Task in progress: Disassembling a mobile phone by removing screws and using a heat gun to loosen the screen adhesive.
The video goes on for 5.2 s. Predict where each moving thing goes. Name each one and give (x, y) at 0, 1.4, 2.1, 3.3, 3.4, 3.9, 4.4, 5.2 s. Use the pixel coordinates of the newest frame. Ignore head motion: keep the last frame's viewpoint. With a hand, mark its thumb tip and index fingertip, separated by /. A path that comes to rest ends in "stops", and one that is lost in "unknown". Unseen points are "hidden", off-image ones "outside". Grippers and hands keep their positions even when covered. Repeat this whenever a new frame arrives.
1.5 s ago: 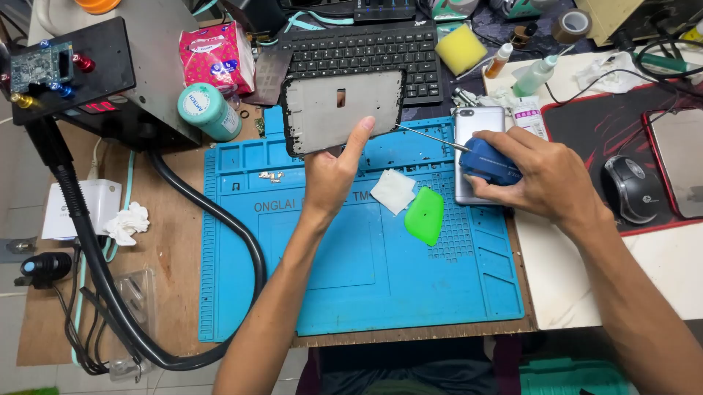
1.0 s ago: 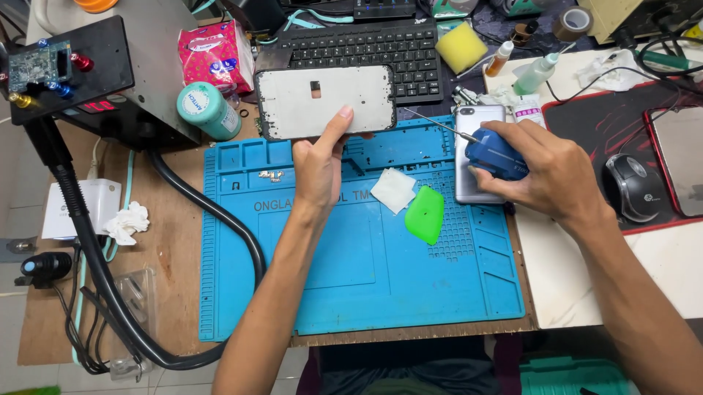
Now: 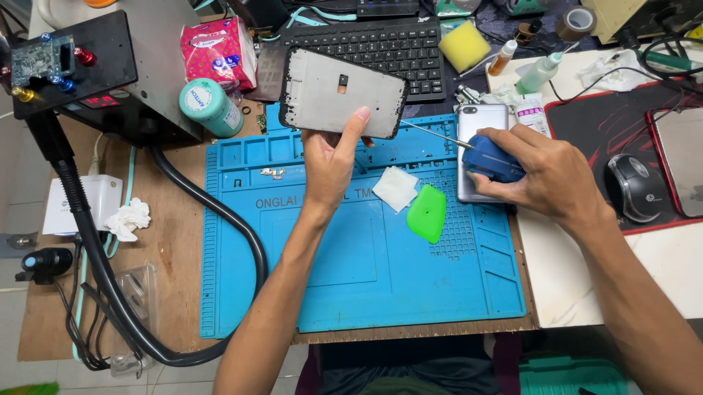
grey phone frame with black rim: (344, 93) (340, 94) (335, 98) (354, 102) (357, 105) (360, 106) (362, 110) (346, 98)
left hand: (366, 113)/(362, 101) (363, 110)/(368, 111) (350, 111)/(341, 94) (374, 121)/(370, 100) (376, 122)/(377, 103) (378, 124)/(377, 104) (381, 126)/(381, 107) (362, 115)/(361, 104)

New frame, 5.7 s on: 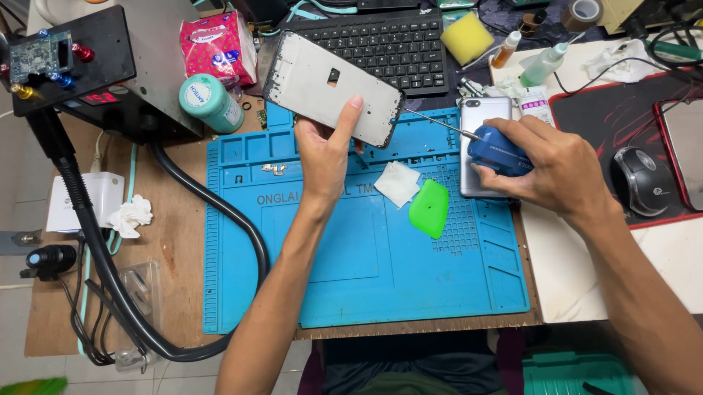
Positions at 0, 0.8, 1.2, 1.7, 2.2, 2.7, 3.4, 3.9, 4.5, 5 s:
grey phone frame with black rim: (335, 89) (341, 87) (340, 87) (352, 91) (390, 159) (387, 171) stops
blue electric rotary tool: (500, 151) (493, 158) (495, 155) (494, 157) (498, 154) (491, 158) (493, 159) (498, 159) (515, 157) (518, 159)
left hand: (357, 102)/(354, 95) (364, 104)/(363, 98) (364, 104)/(365, 97) (371, 108)/(365, 113) (400, 147)/(376, 167) (399, 153)/(368, 151) (404, 143)/(401, 136) (405, 161)/(402, 157) (419, 180)/(417, 179) (423, 195)/(422, 194)
right hand: (480, 173)/(491, 126) (477, 175)/(484, 132) (477, 174)/(486, 131) (477, 174)/(485, 131) (478, 172)/(488, 128) (470, 176)/(478, 132) (472, 175)/(478, 133) (477, 179)/(485, 136) (489, 174)/(513, 131) (490, 178)/(514, 130)

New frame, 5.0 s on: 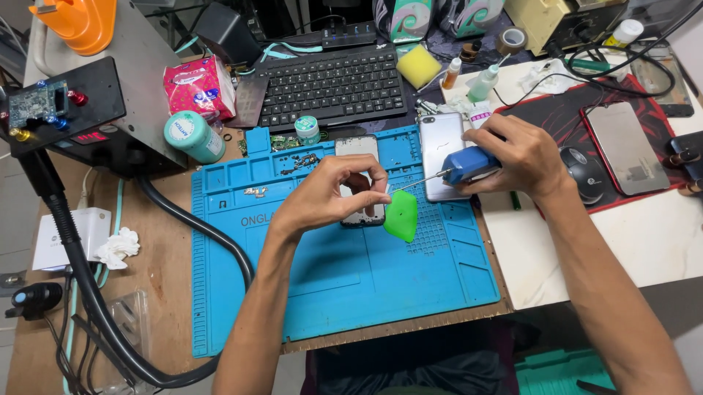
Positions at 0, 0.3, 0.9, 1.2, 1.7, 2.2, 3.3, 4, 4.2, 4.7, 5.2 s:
blue electric rotary tool: (472, 163) (471, 168) (482, 157) (484, 157) (470, 163) (453, 157) (459, 156) (472, 168) stops
left hand: (388, 198)/(386, 197) (388, 209)/(387, 207) (364, 157)/(355, 159) (313, 147)/(309, 153) (324, 144)/(302, 163) (327, 142)/(325, 143) (368, 147)/(354, 159) (421, 188)/(399, 193) stops
right hand: (451, 183)/(465, 139) (451, 184)/(463, 144) (455, 175)/(473, 140) (457, 173)/(474, 138) (447, 181)/(460, 142) (433, 177)/(445, 131) (439, 162)/(451, 122) (568, 162)/(582, 140) (560, 172)/(570, 145) (563, 170)/(571, 144) (566, 167)/(572, 145)

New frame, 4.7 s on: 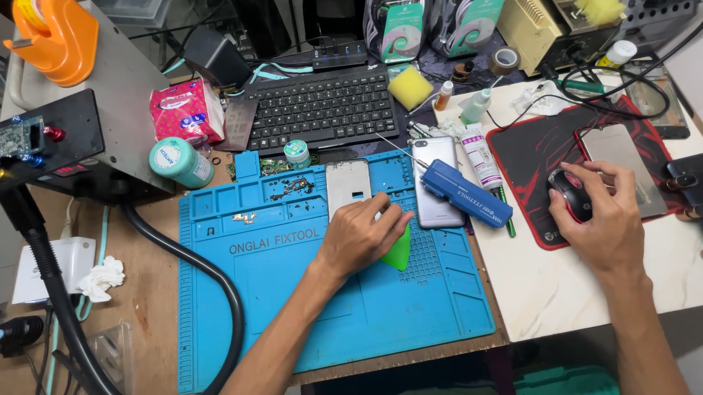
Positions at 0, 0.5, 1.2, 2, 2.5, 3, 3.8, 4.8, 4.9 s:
grey phone frame with black rim: (350, 195) (350, 195) (350, 195) (350, 195) (350, 195) (350, 195) (350, 195) (352, 209) (354, 208)
black heat gun with hose: (18, 202) (18, 202) (18, 202) (18, 202) (18, 202) outside (192, 187) (236, 170) (234, 174)
left hand: (411, 215)/(389, 221) (410, 215)/(388, 222) (401, 205)/(382, 211) (191, 189)/(220, 188) (13, 228)/(70, 193) outside (102, 256)/(142, 201) (144, 225)/(193, 160) (130, 230)/(196, 160)
right hand: (558, 193)/(566, 167) (561, 190)/(567, 168) (527, 178)/(538, 157) (290, 221)/(243, 210) (231, 286)/(203, 271) (266, 285)/(237, 274) (365, 212)/(340, 177) (357, 272)/(341, 241) (351, 274)/(329, 243)

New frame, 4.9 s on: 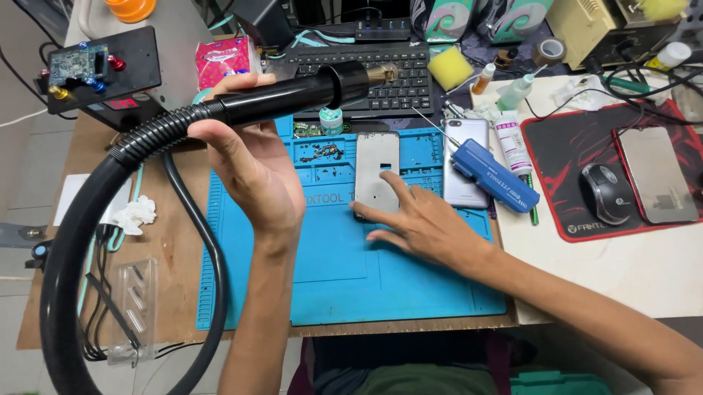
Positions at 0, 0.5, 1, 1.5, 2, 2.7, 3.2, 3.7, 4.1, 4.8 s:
grey phone frame with black rim: (378, 176) (397, 163) (359, 186) stops
black heat gun with hose: (291, 95) (228, 120) (220, 112) (319, 115) (360, 112) (358, 109) (354, 108) (350, 102) (350, 97) (353, 108)
left hand: (193, 133)/(253, 85) (122, 151)/(188, 106) (115, 135)/(190, 92) (334, 80)/(333, 110) (377, 59)/(361, 108) (377, 69)/(360, 109) (383, 68)/(361, 110) (385, 67)/(357, 104) (394, 81)/(367, 116) (386, 75)/(364, 116)
right hand: (368, 237)/(351, 204) (398, 205)/(393, 186) (400, 200)/(394, 185) (392, 217)/(396, 210) (391, 221)/(399, 214) (388, 227)/(395, 219) (390, 229)/(399, 219) (390, 227)/(397, 218) (391, 221)/(395, 220) (391, 220)/(396, 221)

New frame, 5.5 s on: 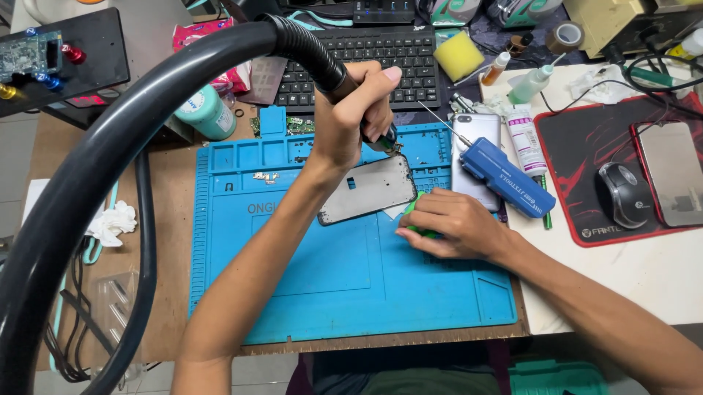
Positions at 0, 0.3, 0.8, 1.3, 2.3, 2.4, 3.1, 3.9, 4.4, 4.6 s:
left hand: (399, 75)/(367, 117) (398, 74)/(366, 119) (398, 76)/(367, 119) (400, 79)/(371, 123) (412, 86)/(375, 126) (410, 84)/(373, 124) (409, 85)/(374, 124) (398, 72)/(363, 118) stops

